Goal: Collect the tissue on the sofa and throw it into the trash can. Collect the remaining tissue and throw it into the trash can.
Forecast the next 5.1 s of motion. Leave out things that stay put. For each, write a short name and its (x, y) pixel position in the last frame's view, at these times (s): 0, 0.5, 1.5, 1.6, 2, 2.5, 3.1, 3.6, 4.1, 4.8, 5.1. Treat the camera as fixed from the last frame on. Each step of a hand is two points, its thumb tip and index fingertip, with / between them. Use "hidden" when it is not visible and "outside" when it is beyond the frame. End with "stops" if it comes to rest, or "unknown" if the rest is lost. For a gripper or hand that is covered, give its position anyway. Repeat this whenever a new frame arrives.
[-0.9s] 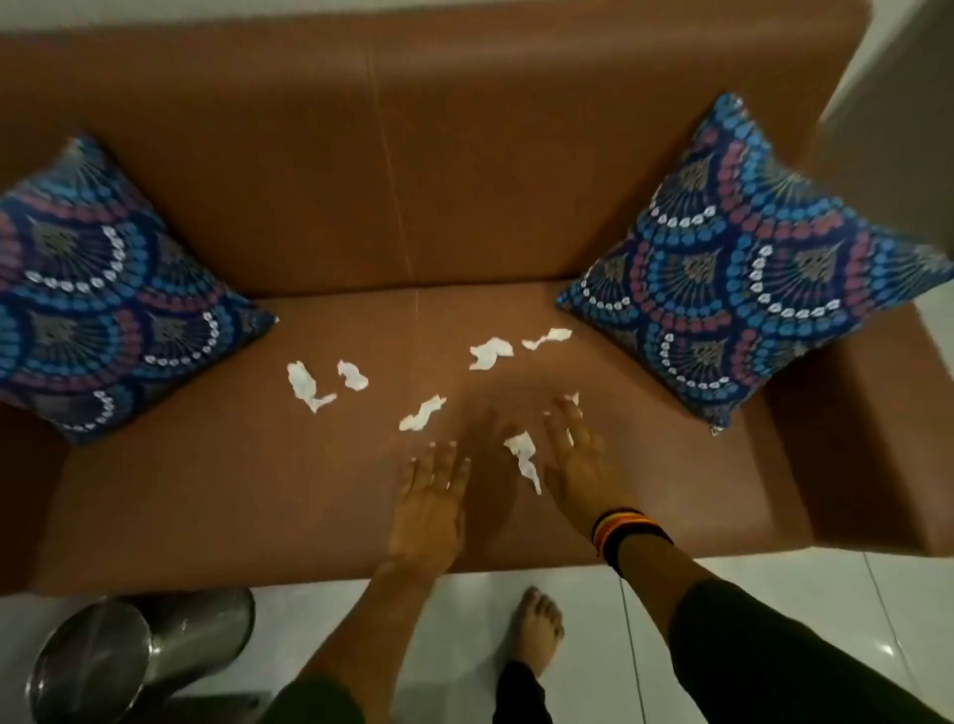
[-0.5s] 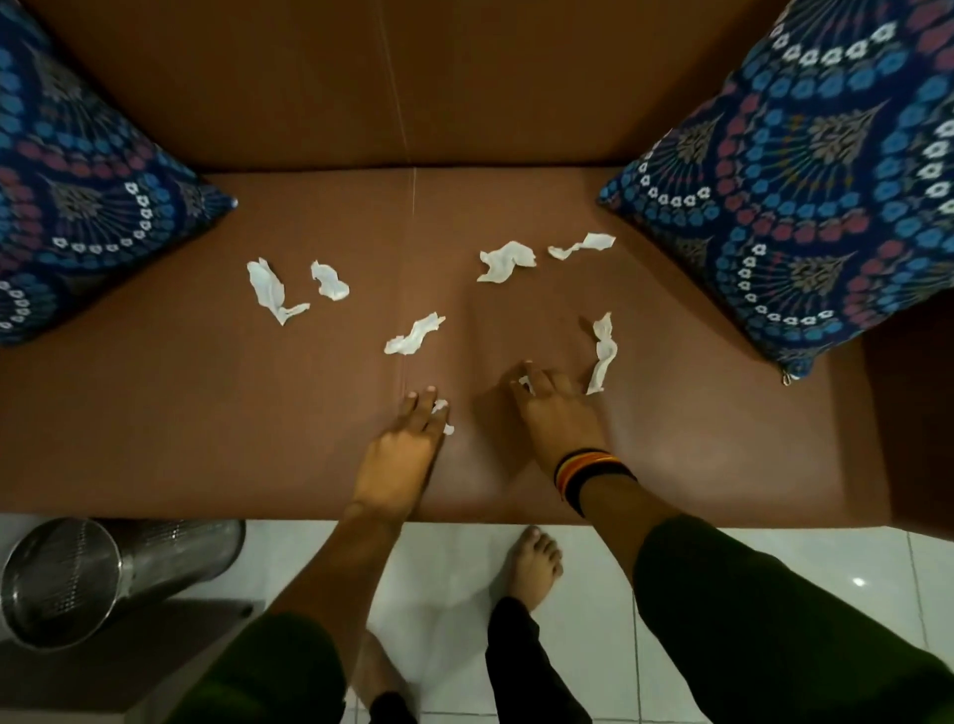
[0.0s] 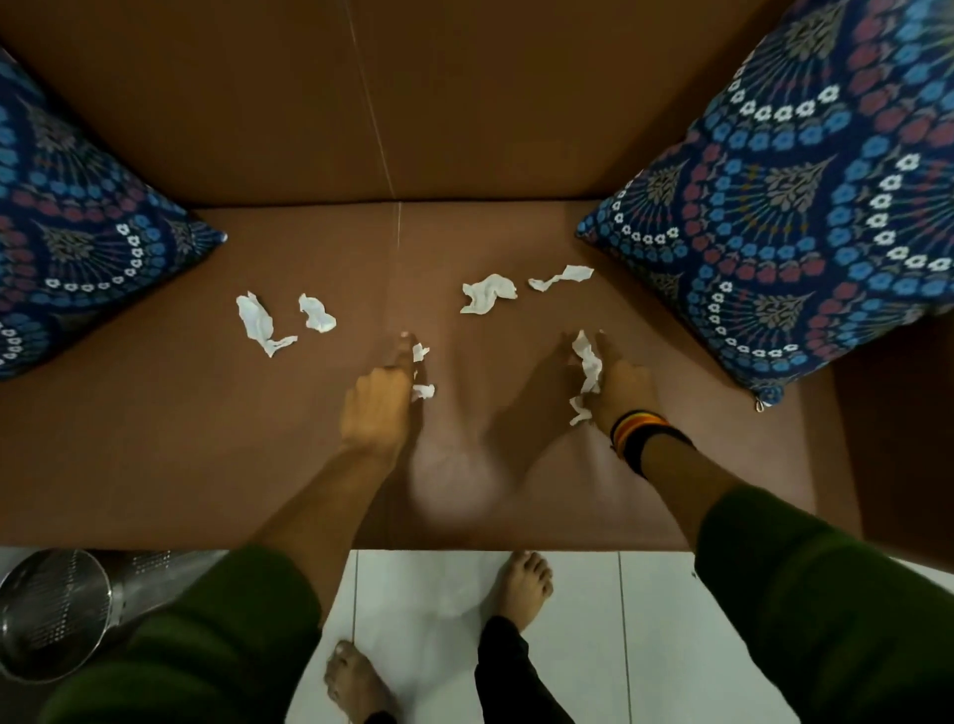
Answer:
long crumpled white tissue: (259, 324) (259, 324) (259, 324) (259, 324) (259, 324) (259, 324) (259, 324) (259, 324) (266, 317) (78, 513) outside
small crumpled white tissue: (316, 313) (316, 313) (316, 313) (316, 313) (316, 313) (316, 313) (316, 313) (316, 313) (299, 289) (149, 436) (21, 502)
twisted white tissue: (419, 352) (419, 352) outside outside hidden hidden hidden hidden hidden hidden hidden
thin white tissue with tail: (562, 278) (562, 278) (562, 278) (562, 278) (562, 278) (562, 278) (562, 278) (519, 326) (300, 315) (81, 476) outside
crumpled white tissue strip: (580, 411) (512, 467) (75, 578) (31, 605) hidden hidden hidden hidden hidden hidden hidden
narrow white tissue strip: (589, 361) (484, 454) outside outside hidden hidden hidden hidden hidden hidden hidden
small white tissue scrap: (423, 393) (401, 437) hidden hidden hidden hidden hidden hidden hidden hidden hidden
left hand: (406, 388)/(403, 332) (395, 433)/(378, 413) outside/(15, 621) outside/(4, 650) (43, 642)/(44, 621) (18, 571)/outside (441, 350)/(448, 293) (443, 333)/(465, 314) (261, 357)/(266, 292) (40, 537)/(52, 516) outside
right hand: (589, 396)/(597, 332) (519, 466)/(517, 461) (94, 569)/(87, 569) (42, 596)/(38, 600) (42, 622)/(35, 602) (67, 559)/(25, 502) (522, 331)/(523, 277) (540, 328)/(535, 319) (312, 323)/(300, 296) (177, 435)/(172, 441) outside

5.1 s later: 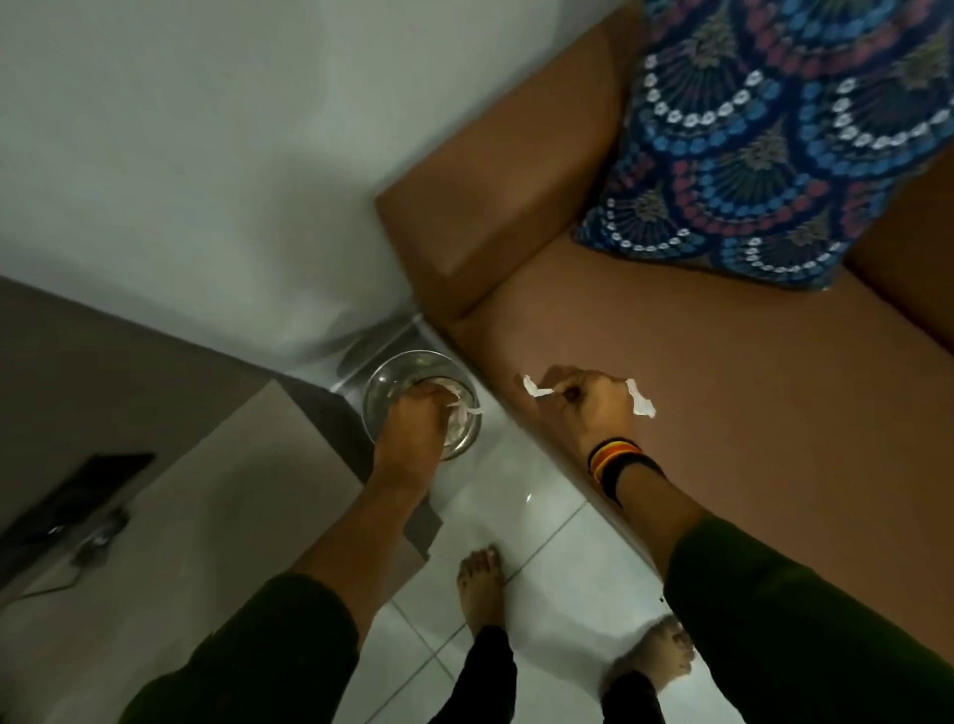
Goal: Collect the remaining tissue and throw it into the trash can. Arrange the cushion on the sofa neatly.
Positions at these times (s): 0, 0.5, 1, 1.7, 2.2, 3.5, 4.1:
long crumpled white tissue: (462, 403) (431, 406) (405, 412) hidden hidden hidden hidden
thin white tissue with tail: (537, 388) (569, 375) (418, 393) hidden hidden hidden hidden
blue patterned cushion: (768, 134) (768, 134) (768, 134) (768, 134) (741, 106) outside outside
left hand: (445, 405)/(445, 393) (421, 408)/(422, 405) (401, 413)/(400, 399) (592, 260)/(555, 224) (753, 90)/(684, 83) outside outside
right hand: (552, 380)/(551, 399) (579, 385)/(576, 386) (430, 394)/(429, 396) (738, 274)/(798, 244) (893, 117)/(924, 113) outside outside

